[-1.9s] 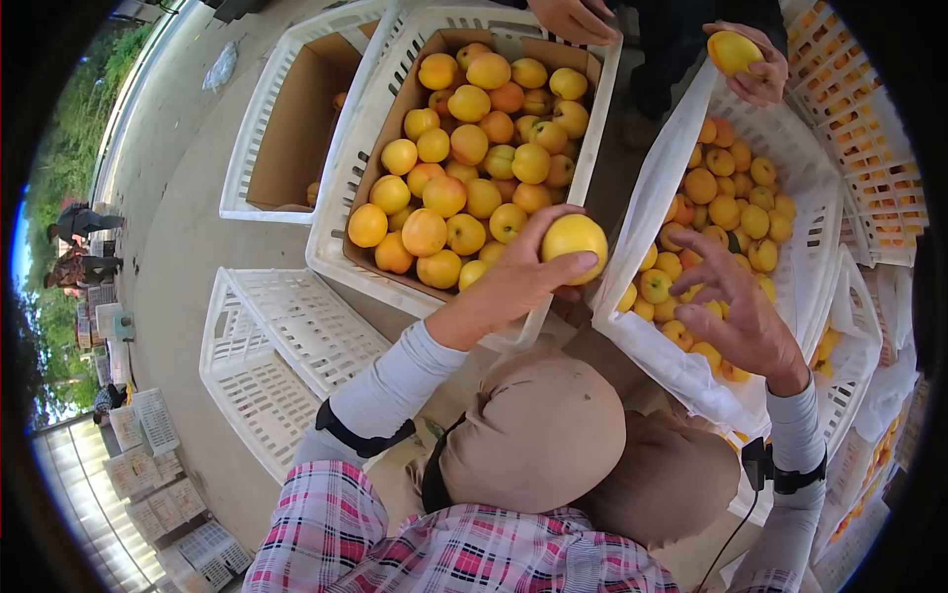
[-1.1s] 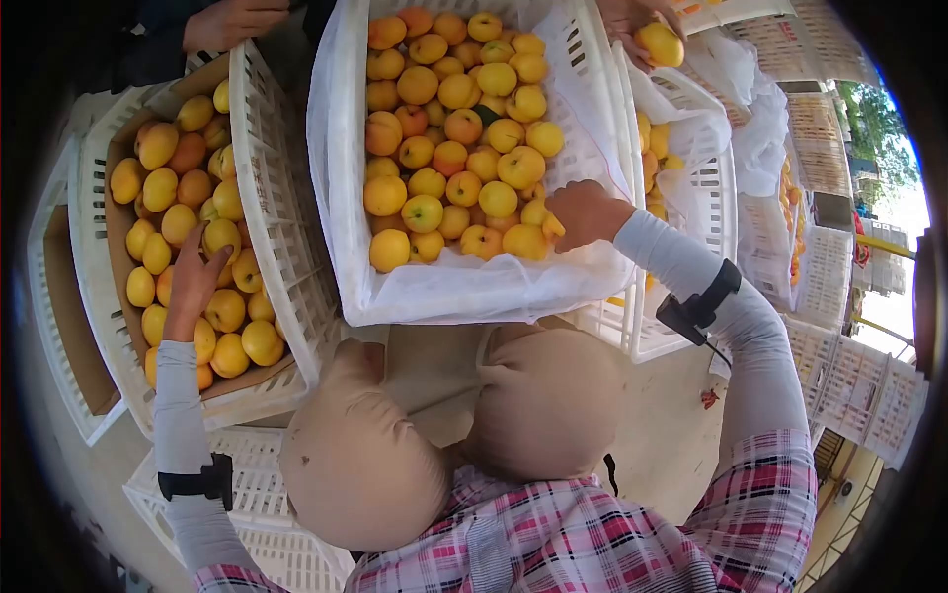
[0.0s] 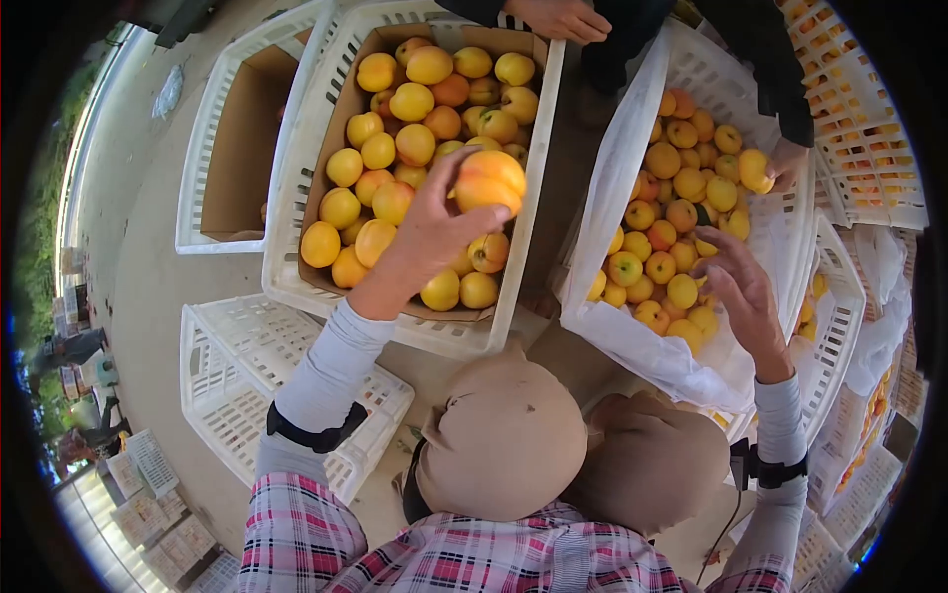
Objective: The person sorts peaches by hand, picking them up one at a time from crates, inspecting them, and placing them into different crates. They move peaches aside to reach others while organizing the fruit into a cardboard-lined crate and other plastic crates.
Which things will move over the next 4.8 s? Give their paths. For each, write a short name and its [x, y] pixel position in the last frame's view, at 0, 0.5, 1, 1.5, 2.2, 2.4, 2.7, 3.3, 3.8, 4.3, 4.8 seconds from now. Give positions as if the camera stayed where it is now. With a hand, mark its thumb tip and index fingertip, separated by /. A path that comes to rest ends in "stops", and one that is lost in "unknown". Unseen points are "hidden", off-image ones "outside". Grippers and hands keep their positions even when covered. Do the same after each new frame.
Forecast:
orange-yellow peach: [490, 184] [494, 207] stops
yellow peach: hidden hidden hidden [692, 337] [687, 322] [696, 299] [686, 274] [758, 423] [758, 423] hidden hidden
large yellow peach: [712, 274] [712, 274] [712, 274] [712, 274] [712, 274] [712, 274] [712, 274] [712, 274] [705, 274] [719, 252] [668, 235]
left hand: [505, 210]/[485, 155] [488, 221]/[480, 179] [341, 212]/[334, 195] [321, 261]/[324, 218] [320, 257]/[322, 216] [340, 234]/[341, 197] [487, 246]/[496, 212] [503, 262]/[516, 238] [485, 260]/[495, 236] [488, 232]/[496, 211] [610, 260]/[612, 209]
right hand: [710, 272]/[702, 236] [707, 308]/[703, 284] [718, 317]/[712, 296] [734, 317]/[735, 303] [691, 349]/[683, 304] [691, 329]/[695, 276] [682, 310]/[696, 245] [774, 412]/[794, 391] [709, 277]/[705, 262] [748, 240]/[708, 238] [705, 212]/[647, 229]

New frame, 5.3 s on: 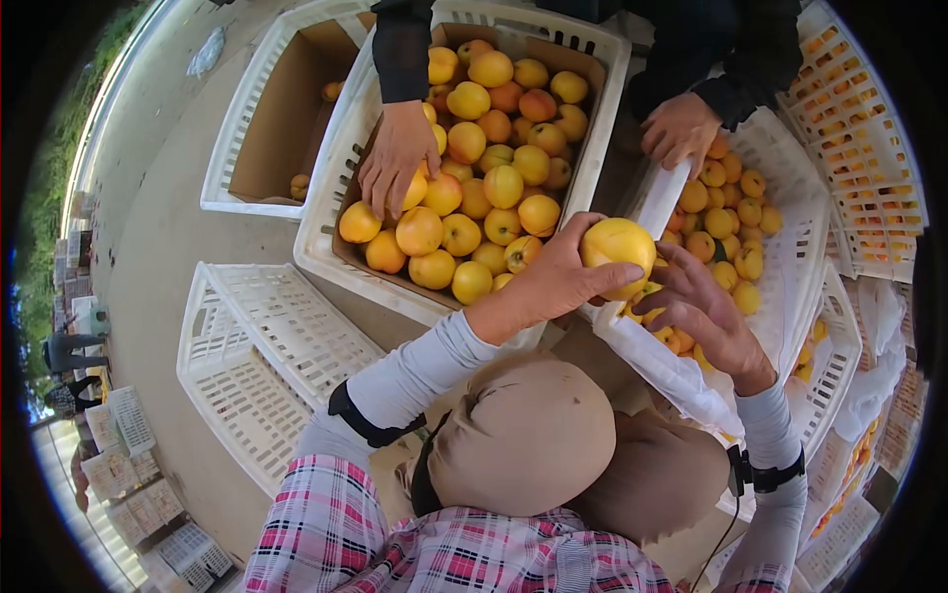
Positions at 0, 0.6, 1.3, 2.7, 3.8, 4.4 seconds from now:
large yellow peach: [618, 255] [497, 240] [506, 240] [497, 234] stops
creased yellow peach: hidden hidden hidden hidden [741, 281] [656, 251]
left hand: [641, 270]/[613, 228] [494, 238]/[480, 203] [505, 265]/[505, 217] [464, 288]/[463, 271] [475, 278]/[479, 262] [644, 278]/[647, 221]
right hand: [675, 305]/[656, 249] [704, 303]/[684, 283] [694, 319]/[683, 302] [717, 358]/[719, 341] [752, 275]/[742, 272] [691, 232]/[649, 247]

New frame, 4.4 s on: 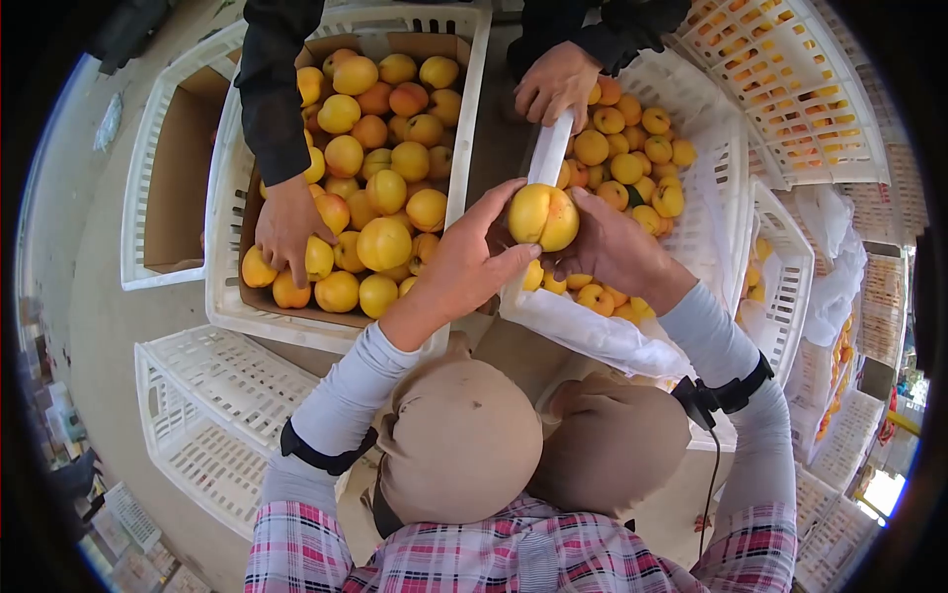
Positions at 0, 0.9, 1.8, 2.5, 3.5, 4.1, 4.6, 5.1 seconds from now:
creased yellow peach: [542, 218] [751, 371] hidden hidden hidden hidden hidden hidden
yellow peach: [652, 299] [652, 299] [642, 272] [412, 201] hidden hidden hidden hidden
yellow peach: hidden hidden hidden hidden [652, 220] [637, 190] [435, 214] [427, 165]
left hand: [533, 251]/[525, 189] [448, 259]/[454, 229] [453, 257]/[462, 234] [452, 223]/[409, 167] [378, 237]/[375, 208] [408, 235]/[413, 209] [457, 226]/[433, 192] [400, 184]/[405, 157]
right hand: [578, 188]/[537, 215] [753, 364]/[769, 353] [646, 296]/[638, 250] [637, 229]/[578, 236] [666, 213]/[665, 215] [662, 181]/[623, 181] [590, 247]/[573, 211] [610, 287]/[601, 265]

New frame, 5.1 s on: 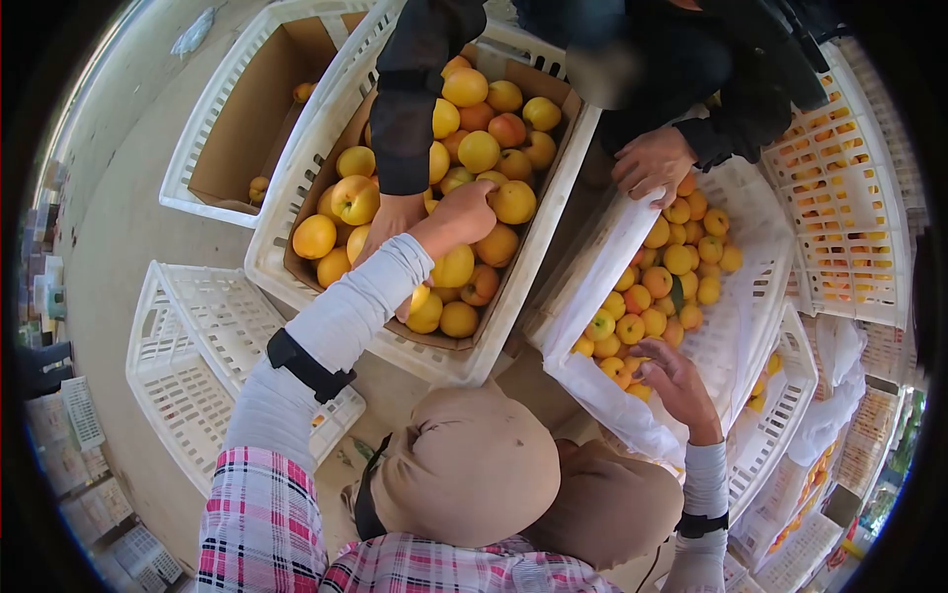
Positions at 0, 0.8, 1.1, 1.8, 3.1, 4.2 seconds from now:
yellow peach: [511, 202] [539, 176] [720, 387] hidden hidden hidden
pale yellow peach: hidden hidden hidden hidden [565, 318] [466, 307]
left hand: [483, 212]/[493, 186] [561, 197]/[534, 152] [627, 292]/[645, 241] [460, 327]/[471, 312] [580, 303]/[591, 288] [493, 211]/[495, 200]
right hand: [644, 368]/[640, 346] [685, 362]/[659, 342] [748, 378]/[719, 356] [744, 370]/[745, 356] [604, 367]/[620, 281] [756, 337]/[744, 332]

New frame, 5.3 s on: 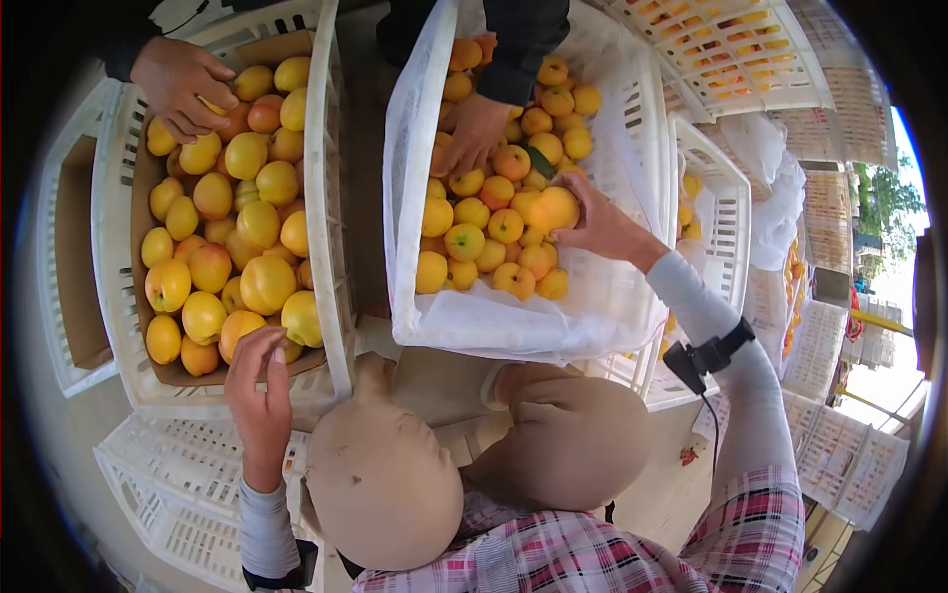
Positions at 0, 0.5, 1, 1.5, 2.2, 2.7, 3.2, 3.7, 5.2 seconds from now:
orange-yellow peach: [552, 209] [376, 245] [242, 249] [218, 217] stops
orange blushed peach: hidden hidden hidden hidden hidden hidden [552, 185] [413, 259] [285, 139]
left hand: [275, 352]/[277, 336] [314, 257]/[369, 206] [243, 252]/[233, 226] [223, 217]/[209, 194] [219, 194]/[208, 197] [220, 213]/[214, 193] [244, 232]/[249, 198] [429, 322]/[387, 207] [256, 346]/[240, 312]
right hand: [553, 240]/[553, 190] [423, 283]/[390, 187] [447, 266]/[421, 212] [517, 261]/[504, 234] [547, 245]/[554, 236] [528, 222]/[520, 186] [575, 151]/[533, 186] [434, 183]/[401, 278] [493, 223]/[485, 199]

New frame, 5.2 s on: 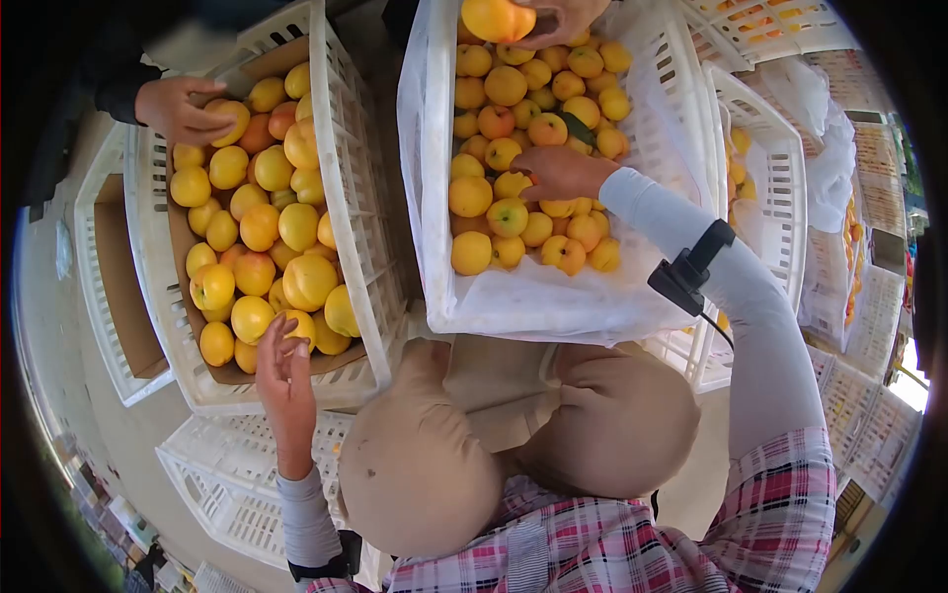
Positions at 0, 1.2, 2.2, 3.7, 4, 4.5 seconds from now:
golden peach: hidden [404, 214] [317, 274] hidden hidden hidden
left hand: [298, 344]/[280, 314] [321, 290]/[328, 233] [338, 303]/[304, 243] [272, 308]/[249, 276] [316, 354]/[302, 330] [315, 355]/[302, 333]
right hand: [532, 197]/[522, 172] [412, 272]/[385, 168] [422, 267]/[384, 212] [529, 113]/[548, 96] [483, 89]/[527, 79] [506, 134]/[518, 64]

